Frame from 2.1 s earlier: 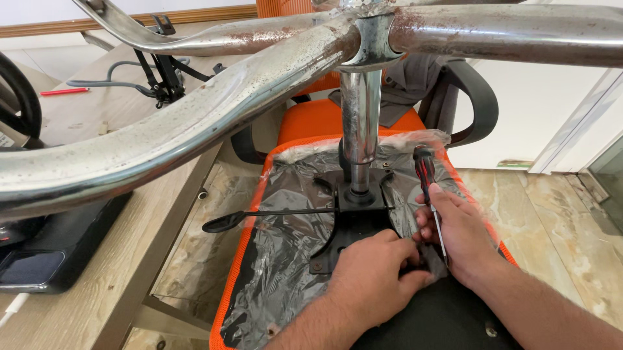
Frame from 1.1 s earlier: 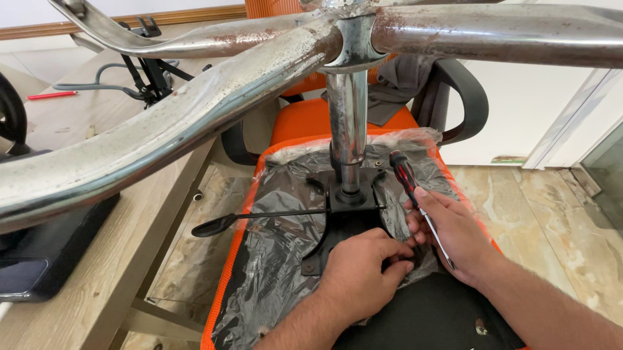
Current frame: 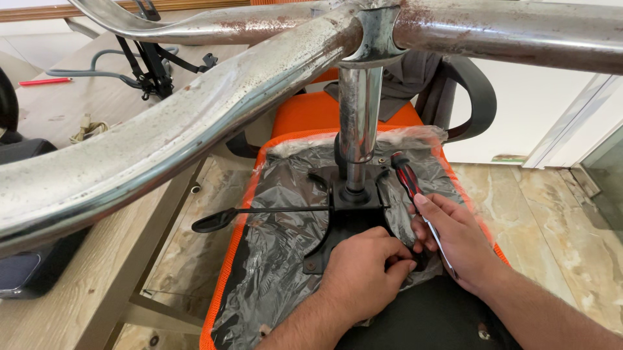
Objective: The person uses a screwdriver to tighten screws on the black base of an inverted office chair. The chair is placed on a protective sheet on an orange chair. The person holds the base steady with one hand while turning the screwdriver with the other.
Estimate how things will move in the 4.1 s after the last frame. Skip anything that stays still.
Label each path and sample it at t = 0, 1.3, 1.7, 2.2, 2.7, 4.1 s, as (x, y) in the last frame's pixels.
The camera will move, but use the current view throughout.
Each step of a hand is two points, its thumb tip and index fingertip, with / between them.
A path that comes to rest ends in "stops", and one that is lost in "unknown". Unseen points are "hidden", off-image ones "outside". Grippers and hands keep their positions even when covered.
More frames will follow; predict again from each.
black and red screwdriver: (415, 195) (369, 216) (329, 232) (333, 238) stops
left hand: (412, 267)/(407, 261) (376, 230)/(362, 190) (329, 245)/(327, 214) (336, 253)/(323, 222) (335, 253)/(321, 226) (336, 255)/(321, 229)
right hand: (423, 198)/(412, 213) (393, 231)/(394, 231) (398, 262)/(413, 255) (410, 267)/(413, 255) (409, 267)/(408, 258) (411, 265)/(397, 237)

